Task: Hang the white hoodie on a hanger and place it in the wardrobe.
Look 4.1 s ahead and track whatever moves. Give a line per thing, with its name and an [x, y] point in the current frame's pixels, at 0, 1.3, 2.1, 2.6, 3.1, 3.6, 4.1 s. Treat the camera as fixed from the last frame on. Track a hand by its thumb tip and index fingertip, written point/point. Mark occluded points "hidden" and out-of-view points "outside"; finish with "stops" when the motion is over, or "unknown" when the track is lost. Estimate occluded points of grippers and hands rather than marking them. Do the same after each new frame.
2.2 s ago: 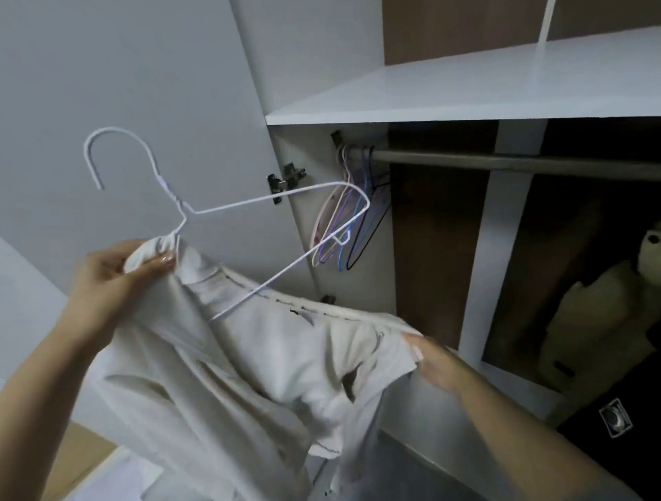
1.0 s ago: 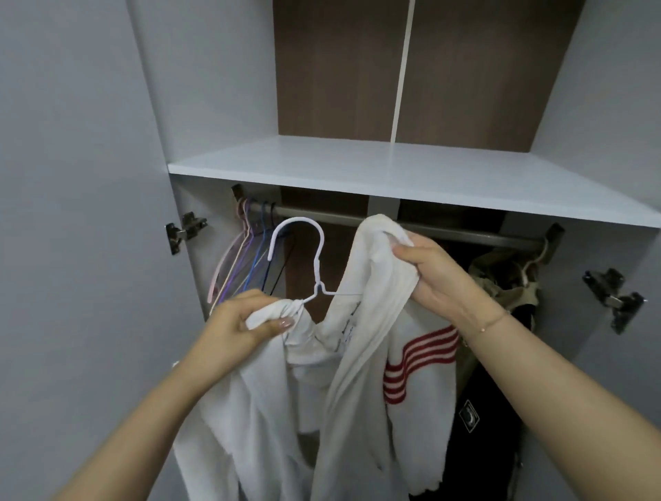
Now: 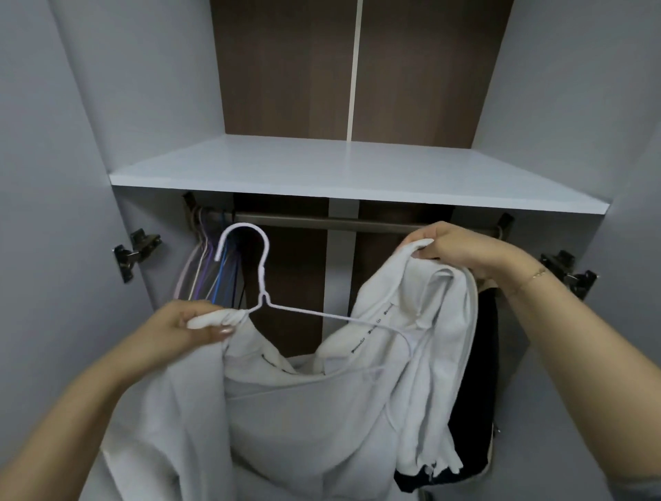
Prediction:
white hoodie with red stripes: [299, 418] [318, 427] [333, 398] [330, 364] [333, 311] [363, 173] [359, 176]
white wire hanger: [264, 303] [309, 327] [323, 276] [345, 231] [348, 146] outside [370, 94]
left hand: [233, 330]/[240, 324] [276, 357]/[286, 348] [288, 299]/[297, 291] [302, 242]/[299, 241] [292, 169]/[294, 168] [333, 6]/[330, 17] [341, 104]/[335, 113]
right hand: [416, 258]/[396, 263] [404, 280]/[387, 280] [366, 302]/[362, 307] [376, 263]/[376, 264] [416, 163]/[438, 204] outside/[436, 20] [385, 98]/[388, 102]

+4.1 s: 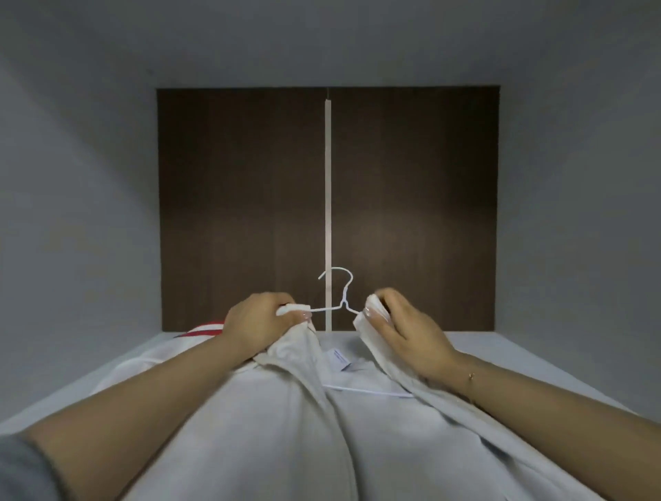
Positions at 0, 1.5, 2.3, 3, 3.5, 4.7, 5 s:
white hoodie with red stripes: [341, 429] outside outside hidden hidden hidden hidden
white wire hanger: [344, 305] outside stops

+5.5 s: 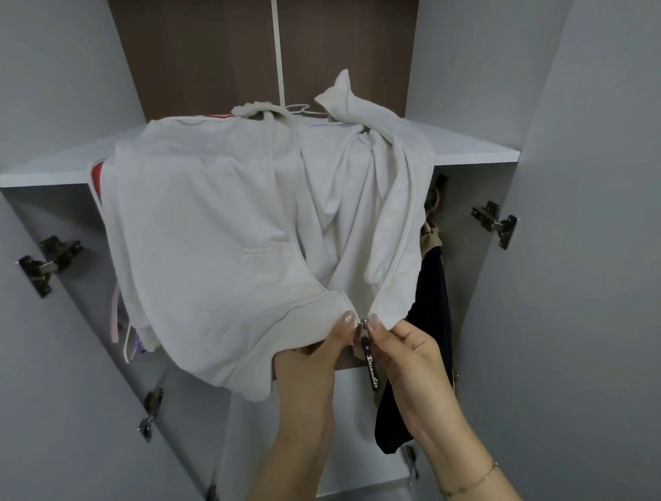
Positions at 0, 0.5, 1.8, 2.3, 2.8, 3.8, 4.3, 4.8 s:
white hoodie with red stripes: [263, 232] [264, 235] [273, 229] [277, 243] [260, 247] [267, 237] [285, 223] [288, 225]
left hand: [354, 318]/[354, 320] [357, 330]/[357, 332] [330, 310]/[322, 298] [344, 283]/[325, 298] [317, 256]/[292, 235] [333, 181]/[315, 180] [303, 214]/[288, 225] [316, 146]/[289, 125]
right hand: [371, 319]/[355, 325] [368, 315]/[363, 331] [344, 211]/[355, 237] [347, 162]/[364, 170] [308, 117]/[313, 145] [321, 84]/[319, 118] [329, 67]/[332, 96] [321, 64]/[326, 98]

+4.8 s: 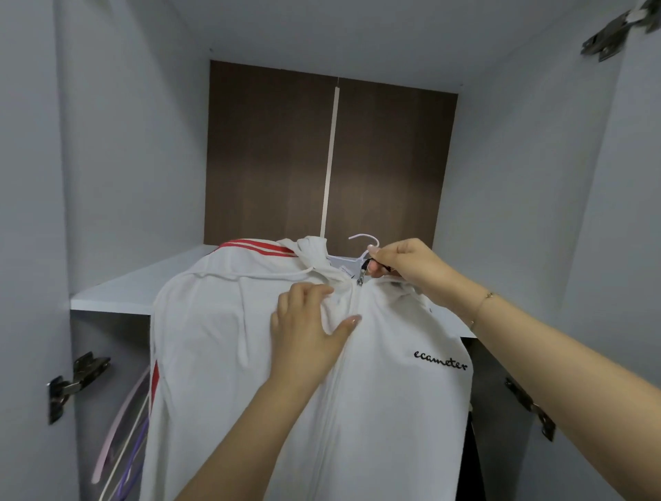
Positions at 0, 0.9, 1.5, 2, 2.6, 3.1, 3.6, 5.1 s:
white hoodie with red stripes: [315, 377] [318, 434] outside outside outside outside outside outside
white wire hanger: [366, 254] [364, 289] outside outside outside outside outside outside
left hand: [356, 312]/[333, 288] [313, 394]/[313, 392] outside outside outside outside outside outside
right hand: [368, 246]/[369, 272] [358, 279]/[364, 314] [349, 496]/outside outside outside outside outside outside

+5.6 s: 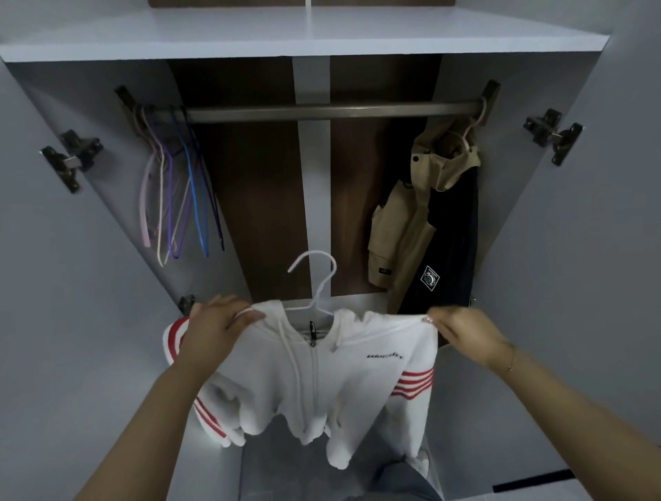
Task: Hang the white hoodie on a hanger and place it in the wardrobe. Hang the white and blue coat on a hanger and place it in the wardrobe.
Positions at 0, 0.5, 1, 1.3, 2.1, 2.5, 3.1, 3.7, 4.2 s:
white hoodie with red stripes: [310, 372] [324, 350] [406, 259] [422, 215] [414, 237] stops
white wire hanger: [314, 305] [349, 251] [424, 164] [446, 122] [440, 147] [440, 147] hidden hidden hidden
left hand: [253, 309]/[254, 315] [289, 253]/[291, 256] [367, 207]/[369, 191] [380, 175]/[382, 155] [409, 245]/[414, 234] [502, 398]/[529, 389] unknown
right hand: [428, 318]/[439, 331] [382, 287]/[407, 307] [438, 206]/[454, 220] [449, 162]/[444, 175] [468, 280]/[458, 264] outside/[578, 464] unknown

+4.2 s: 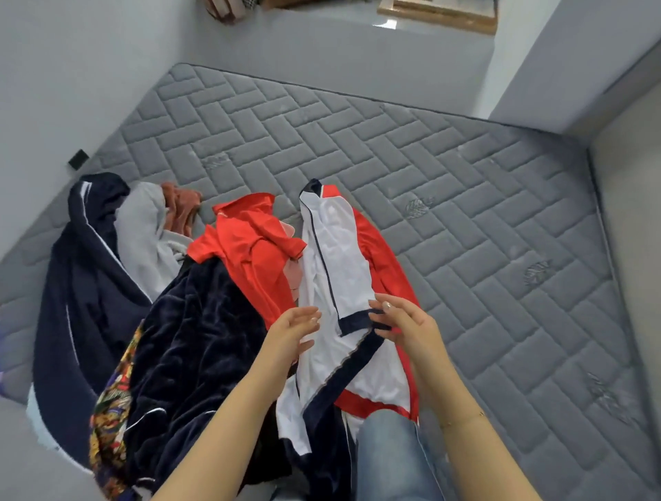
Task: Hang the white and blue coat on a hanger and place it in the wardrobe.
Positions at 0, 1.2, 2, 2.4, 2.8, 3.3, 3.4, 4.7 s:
white and navy blue coat: [330, 310] [339, 298] [344, 423] outside outside hidden hidden hidden
left hand: [316, 320]/[318, 310] [340, 268]/[343, 259] [268, 396]/[310, 391] outside/[219, 476] unknown
right hand: [384, 306]/[374, 297] [344, 246]/[353, 248] [385, 492]/[359, 458] outside/[391, 497] outside unknown

